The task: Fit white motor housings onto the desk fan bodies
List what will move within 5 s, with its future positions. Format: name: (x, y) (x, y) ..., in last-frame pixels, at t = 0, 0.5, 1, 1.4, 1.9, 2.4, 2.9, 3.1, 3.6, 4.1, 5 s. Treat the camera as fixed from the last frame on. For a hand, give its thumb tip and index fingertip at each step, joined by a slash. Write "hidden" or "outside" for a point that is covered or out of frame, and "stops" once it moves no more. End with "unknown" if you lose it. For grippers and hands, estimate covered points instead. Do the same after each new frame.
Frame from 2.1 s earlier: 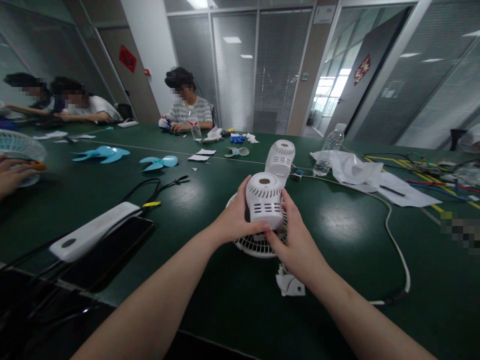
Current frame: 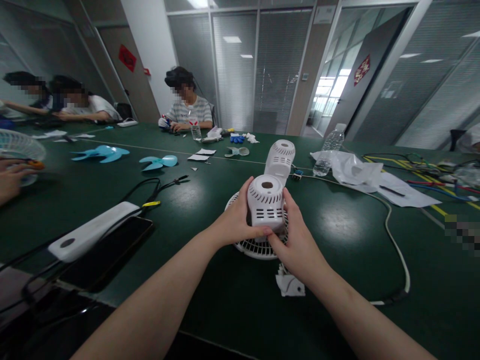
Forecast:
white vented motor housing: (266, 202) (267, 203) (269, 205) (269, 207) (271, 207) (274, 204) (274, 201) stops
right hand: (270, 228)/(285, 187) (270, 229)/(284, 187) (271, 231)/(286, 187) (279, 230)/(284, 186) (286, 228)/(285, 186) (290, 222)/(291, 183) (275, 226)/(291, 184) (286, 221)/(293, 185) (282, 215)/(294, 184) (286, 214)/(293, 184) (287, 220)/(290, 189)

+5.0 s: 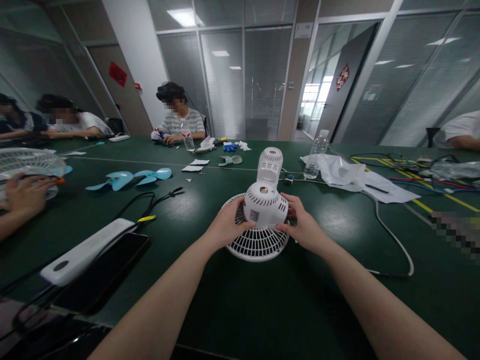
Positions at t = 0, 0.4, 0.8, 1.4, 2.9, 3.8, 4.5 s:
white vented motor housing: (265, 205) (267, 206) (264, 209) (262, 212) (269, 213) (269, 212) (273, 216)
white desk fan body with round grille and cord: (257, 234) (257, 235) (254, 236) (254, 237) (262, 239) (263, 240) (268, 245)
left hand: (253, 222)/(249, 197) (248, 218)/(249, 198) (245, 219)/(249, 198) (244, 221)/(250, 201) (248, 219)/(254, 199) (253, 224)/(255, 199) (251, 224)/(254, 207)
right hand: (278, 225)/(280, 195) (275, 230)/(278, 196) (266, 236)/(277, 199) (274, 219)/(276, 217) (278, 220)/(272, 203) (279, 218)/(274, 199) (291, 218)/(281, 207)

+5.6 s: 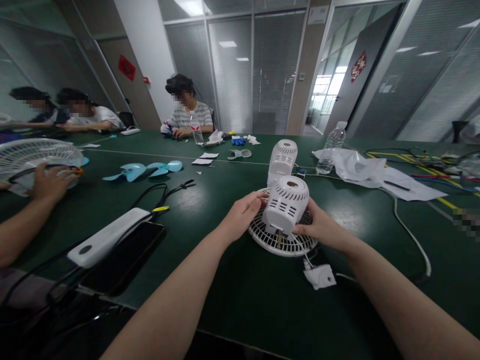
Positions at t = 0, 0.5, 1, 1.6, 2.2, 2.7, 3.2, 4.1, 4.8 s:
left hand: (263, 199)/(270, 197) (278, 232)/(267, 189) (278, 227)/(265, 188) (276, 226)/(264, 185) (276, 227)/(262, 183) (277, 226)/(268, 190) (276, 224)/(268, 188) (270, 218)/(265, 188) (265, 202)/(263, 187)
right hand: (289, 227)/(292, 196) (285, 217)/(298, 193) (286, 217)/(296, 197) (289, 222)/(295, 188) (290, 225)/(296, 187) (287, 222)/(295, 187) (289, 215)/(295, 187) stops

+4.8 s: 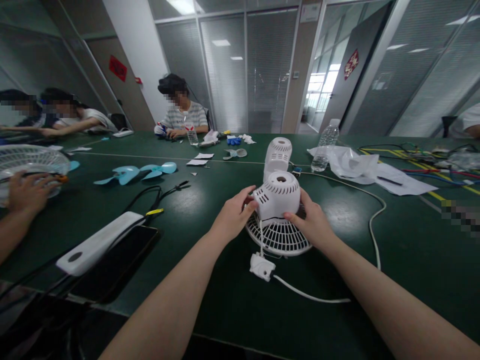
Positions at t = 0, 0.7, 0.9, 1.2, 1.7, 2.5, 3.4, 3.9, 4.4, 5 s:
left hand: (259, 202)/(257, 187) (267, 218)/(258, 186) (266, 226)/(259, 185) (260, 223)/(259, 183) (252, 214)/(259, 187) (267, 222)/(260, 189) (266, 224)/(258, 191) (266, 230)/(253, 184) (267, 222)/(262, 194) (268, 224)/(261, 196)
right hand: (283, 212)/(291, 183) (283, 213)/(292, 184) (283, 212)/(292, 185) (284, 212)/(292, 184) (288, 214)/(293, 185) (286, 217)/(289, 184) (287, 213)/(287, 185) (284, 213)/(287, 186) (284, 217)/(287, 191) (286, 220)/(289, 193)

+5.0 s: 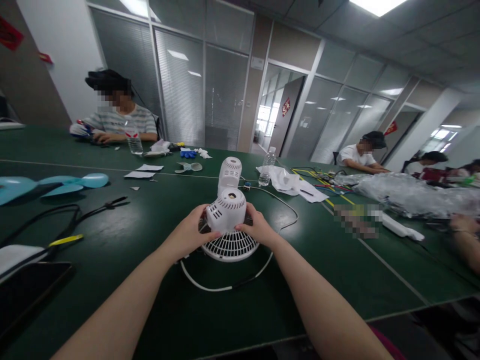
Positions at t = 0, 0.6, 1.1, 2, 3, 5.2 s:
white vented motor housing: (227, 210) (225, 214) (235, 214) (239, 213) (239, 212) hidden
left hand: (219, 232)/(214, 207) (214, 229)/(212, 213) (222, 233)/(220, 244) (211, 217)/(212, 205) (204, 206)/(204, 200) (202, 205)/(204, 199)
right hand: (235, 227)/(237, 204) (237, 228)/(236, 206) (253, 239)/(257, 212) (234, 235)/(250, 216) (234, 235)/(248, 218) unknown

